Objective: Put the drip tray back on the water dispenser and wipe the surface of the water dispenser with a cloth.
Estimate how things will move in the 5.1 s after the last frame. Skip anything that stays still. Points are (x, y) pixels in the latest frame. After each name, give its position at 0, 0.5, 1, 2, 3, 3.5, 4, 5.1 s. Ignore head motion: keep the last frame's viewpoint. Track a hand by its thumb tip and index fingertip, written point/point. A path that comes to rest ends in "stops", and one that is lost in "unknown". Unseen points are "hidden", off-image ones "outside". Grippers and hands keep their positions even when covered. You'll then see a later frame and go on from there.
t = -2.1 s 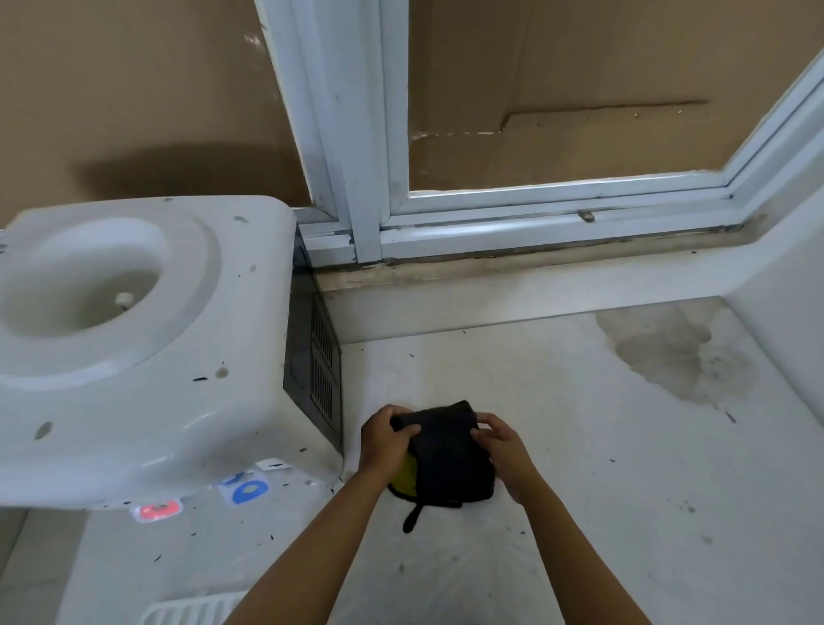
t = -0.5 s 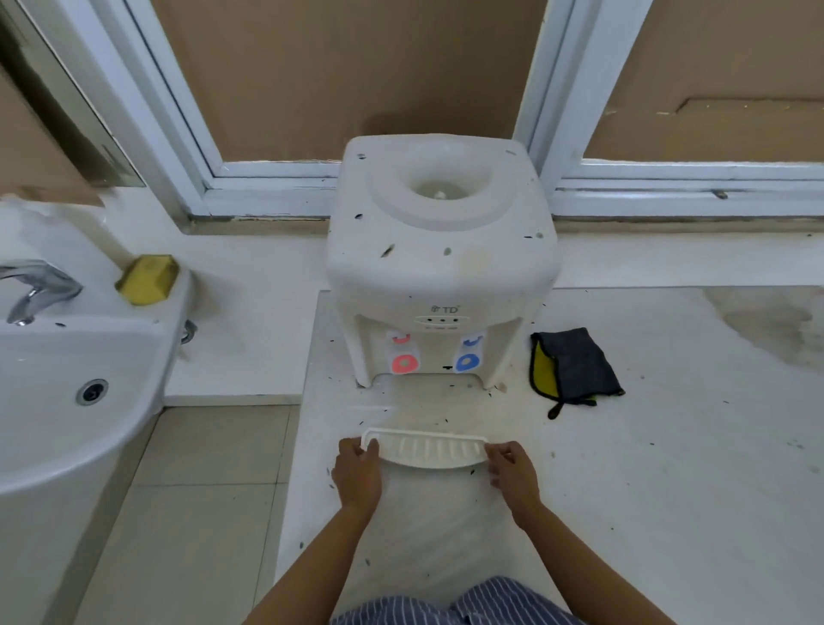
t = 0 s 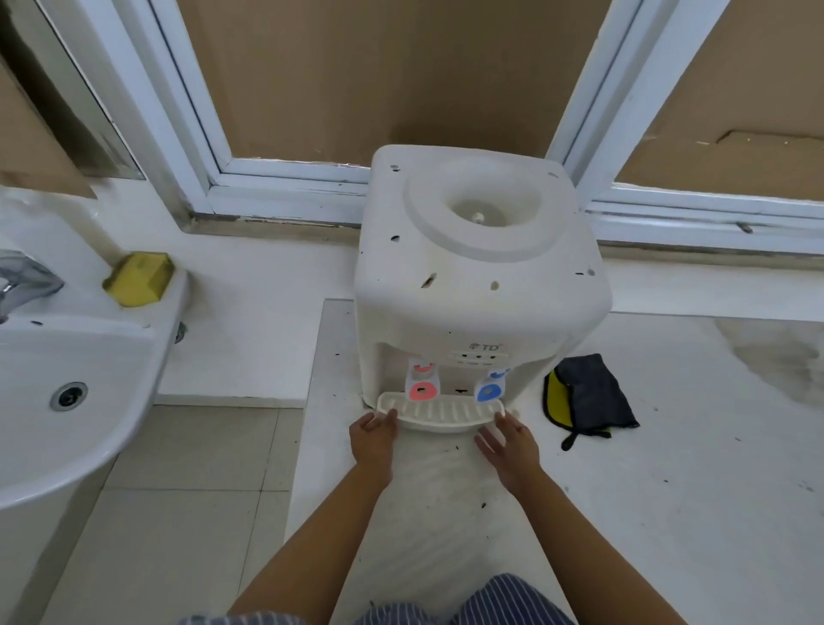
black and yellow cloth: (587, 396) (587, 396) (587, 396) (587, 396) (578, 396) (578, 393) (576, 397) (572, 459)
white slotted drip tray: (440, 411) (438, 406) (440, 406) (441, 407) (413, 403) stops
left hand: (401, 414)/(391, 421) (399, 410)/(395, 413) (398, 405)/(388, 409) (399, 406)/(386, 411) (566, 401)/(570, 405) (582, 401)/(562, 408) (552, 416)/(545, 406) (558, 422)/(565, 438)
right hand: (495, 419)/(493, 415) (491, 414)/(488, 411) (490, 412)/(489, 414) (491, 417)/(490, 416) (611, 398)/(624, 392) (607, 389)/(611, 398) (587, 384)/(599, 398) (621, 415)/(610, 398)

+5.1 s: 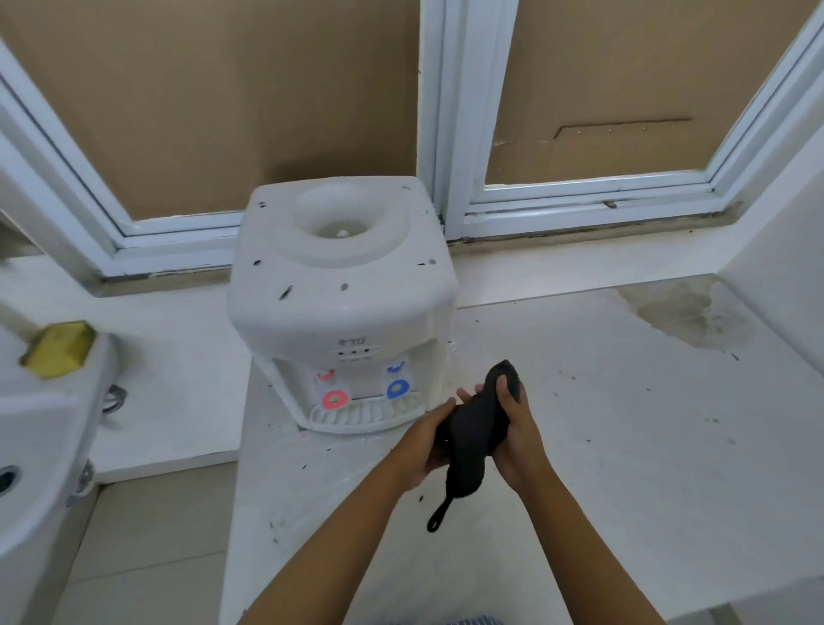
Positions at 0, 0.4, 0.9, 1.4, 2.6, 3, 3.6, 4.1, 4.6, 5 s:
black and yellow cloth: (475, 432) (426, 459) (401, 474) (384, 484) (399, 377) (390, 378) (402, 436) (384, 453) (404, 453) (388, 470)
left hand: (456, 400)/(470, 415) (377, 398)/(389, 404) (365, 376)/(398, 386) (362, 374)/(398, 387) (358, 365)/(394, 377) (356, 364)/(393, 379) (351, 363)/(387, 384) stops
right hand: (498, 380)/(493, 369) (428, 399)/(431, 399) (395, 435)/(400, 407) (389, 434)/(394, 402) (404, 401)/(393, 359) (409, 404)/(388, 362) (414, 409)/(419, 378) (388, 430)/(390, 396) (414, 452)/(398, 414) (402, 440)/(396, 401)

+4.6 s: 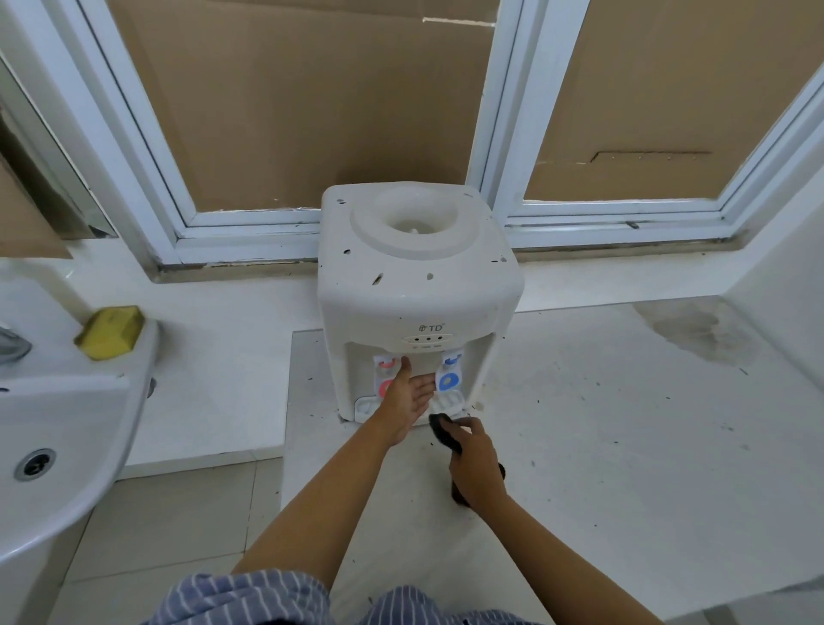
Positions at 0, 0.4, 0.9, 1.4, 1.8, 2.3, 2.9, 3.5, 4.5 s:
black and yellow cloth: (451, 445) (438, 459) (446, 449) (431, 441) (442, 468) (404, 441) (372, 449) (384, 407) (402, 438)
left hand: (407, 357)/(434, 380) (410, 360)/(434, 381) (409, 360)/(434, 383) (407, 363)/(435, 387) (423, 396)/(431, 406) (418, 420)/(416, 392) (379, 405)/(379, 412) (382, 385)/(376, 380) (365, 390)/(407, 398)
right hand: (460, 444)/(445, 407) (450, 431)/(445, 394) (459, 422)/(462, 392) (434, 427)/(427, 399) (434, 424)/(425, 419) (412, 399)/(402, 394) (430, 405)/(420, 405) (420, 375)/(399, 376) (413, 387)/(411, 389)

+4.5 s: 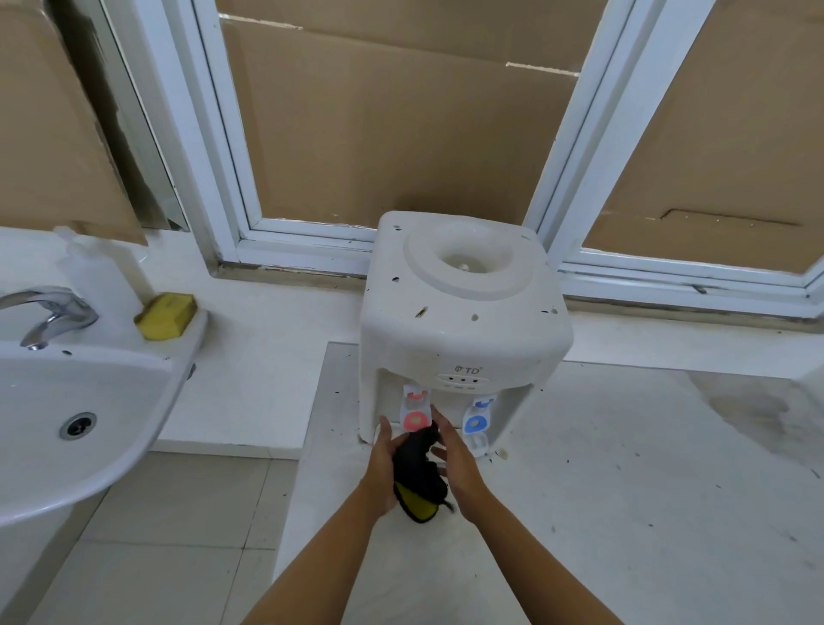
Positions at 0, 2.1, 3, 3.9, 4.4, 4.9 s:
black and yellow cloth: (418, 474) (380, 405) (404, 486) (401, 427) (400, 429) (395, 463)
left hand: (389, 417)/(430, 434) (422, 416)/(419, 383) (397, 440)/(399, 437) (425, 455)/(427, 414) (408, 458)/(425, 409) (416, 458)/(409, 447)
right hand: (438, 424)/(435, 424) (458, 413)/(428, 411) (462, 416)/(432, 414) (476, 434)/(437, 437) (473, 436)/(435, 441) (469, 440)/(433, 448)

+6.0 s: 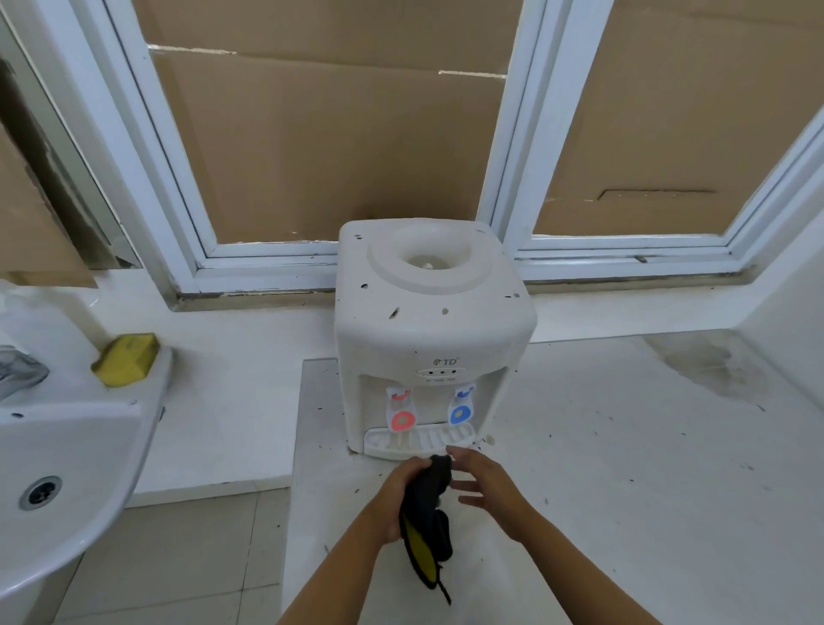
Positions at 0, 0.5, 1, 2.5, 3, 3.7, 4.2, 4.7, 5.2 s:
black and yellow cloth: (426, 518) (516, 456) (568, 365) (495, 262) (492, 255) (507, 314) (481, 250) (456, 235) (509, 281)
left hand: (430, 467)/(444, 479) (529, 420)/(524, 429) (604, 277)/(590, 271) (451, 227)/(416, 199) (449, 227)/(418, 205) (447, 228)/(414, 208) (445, 215)/(408, 198) (453, 199)/(406, 192) (440, 215)/(405, 197)
right hand: (451, 451)/(445, 453) (558, 405)/(562, 421) (615, 321)/(582, 306) (476, 227)/(466, 219) (474, 217)/(464, 219) (498, 278)/(493, 256) (448, 207)/(431, 218) (428, 205)/(429, 228) (495, 232)/(498, 233)

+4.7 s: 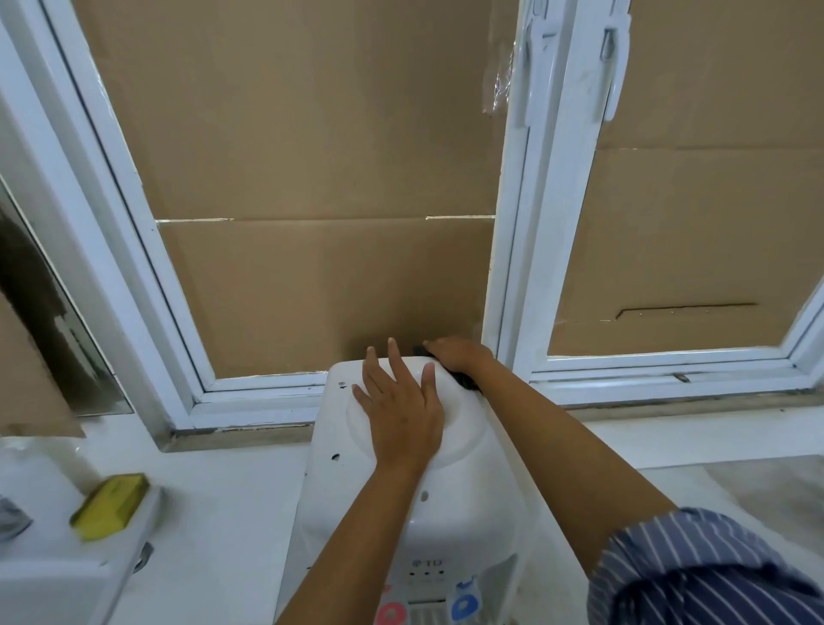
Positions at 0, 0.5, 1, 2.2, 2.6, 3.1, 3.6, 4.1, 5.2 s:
black and yellow cloth: (455, 370) (514, 428) (513, 493) (528, 524) (513, 559) (507, 445) (474, 519) (383, 510) (209, 535)
left hand: (430, 360)/(390, 340) (426, 365)/(390, 343) (429, 369)/(402, 348) (434, 372)/(417, 354) (429, 371)/(414, 353) (425, 368)/(417, 357) (302, 387)/(326, 369) (131, 471)/(170, 444) (181, 488)/(220, 483)
right hand: (421, 341)/(425, 362) (492, 375)/(500, 368) (505, 465)/(512, 427) (554, 498)/(538, 471) (547, 525)/(535, 502) (487, 432)/(496, 402) (389, 529)/(394, 485) (288, 493)/(288, 474) (274, 440)/(266, 450)

